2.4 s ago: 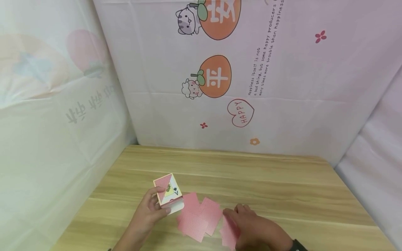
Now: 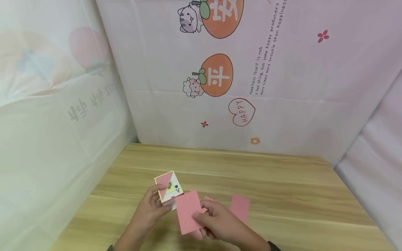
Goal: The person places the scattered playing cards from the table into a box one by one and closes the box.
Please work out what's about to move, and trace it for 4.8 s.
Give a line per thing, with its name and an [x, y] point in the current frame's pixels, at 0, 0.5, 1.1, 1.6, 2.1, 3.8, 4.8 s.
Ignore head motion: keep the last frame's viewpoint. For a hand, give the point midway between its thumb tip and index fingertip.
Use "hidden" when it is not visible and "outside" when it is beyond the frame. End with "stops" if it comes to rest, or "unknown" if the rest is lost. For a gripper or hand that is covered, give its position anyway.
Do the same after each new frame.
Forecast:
pink-backed playing card: [190, 212] [181, 215] [179, 211] hidden hidden hidden hidden
left hand: [173, 197] [173, 197] [174, 198] [180, 201] [174, 200] stops
right hand: [197, 217] [193, 222] [187, 216] [191, 200] [213, 205] outside [257, 243]

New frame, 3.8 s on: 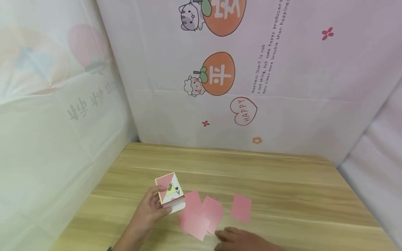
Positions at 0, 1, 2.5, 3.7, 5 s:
pink-backed playing card: hidden [247, 241] [233, 243] [229, 245] [185, 216]
right hand: outside [259, 244] [240, 249] [231, 250] [193, 214]

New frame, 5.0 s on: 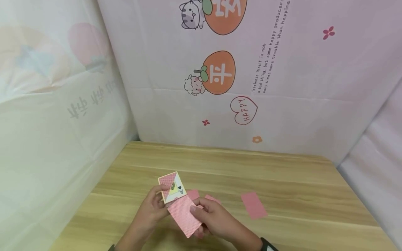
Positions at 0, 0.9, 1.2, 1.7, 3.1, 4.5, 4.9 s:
pink-backed playing card: [254, 205] [254, 205] [254, 205] [254, 205] [234, 218] [214, 246] [193, 230]
right hand: [193, 213] [188, 205] [189, 196] [191, 196] [238, 220] outside [202, 227]

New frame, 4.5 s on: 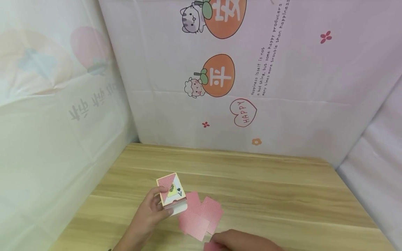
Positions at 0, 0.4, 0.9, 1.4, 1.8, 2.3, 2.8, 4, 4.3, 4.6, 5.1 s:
pink-backed playing card: [214, 246] [193, 231] [184, 216] [181, 209] hidden hidden hidden hidden hidden hidden hidden
pink-backed playing card: hidden hidden hidden hidden hidden hidden hidden [232, 217] [231, 216] [227, 219] [216, 225]
right hand: outside [202, 228] [193, 215] [193, 207] [194, 200] [201, 212] [190, 234] [241, 214] [237, 211] [230, 215] [223, 228]

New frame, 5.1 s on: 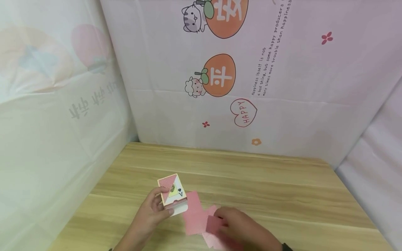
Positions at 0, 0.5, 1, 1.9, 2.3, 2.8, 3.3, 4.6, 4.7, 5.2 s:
pink-backed playing card: [216, 225] [190, 226] [184, 221] hidden hidden hidden hidden hidden hidden hidden
pink-backed playing card: hidden [238, 221] [238, 221] [238, 221] [236, 222] [234, 223] [225, 230] [234, 221] [231, 214] [202, 217]
right hand: [223, 228] [195, 221] [190, 221] [193, 207] [208, 215] [238, 219] [225, 235] [241, 223] [238, 216] [207, 214]

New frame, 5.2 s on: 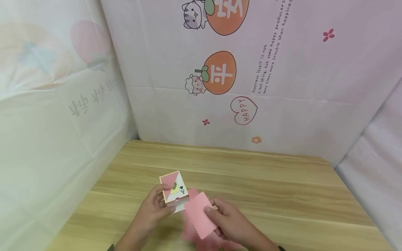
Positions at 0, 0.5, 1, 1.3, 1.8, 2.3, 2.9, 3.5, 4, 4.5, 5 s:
pink-backed playing card: [202, 215] [183, 219] [183, 208] hidden hidden hidden hidden hidden hidden hidden hidden
pink-backed playing card: [237, 232] [237, 232] [237, 232] [237, 232] [237, 232] [237, 232] [237, 232] [227, 237] [235, 234] [221, 221] [204, 204]
right hand: [208, 212] [191, 219] [194, 208] [198, 204] [220, 218] [223, 226] [207, 241] [224, 244] [238, 238] unknown

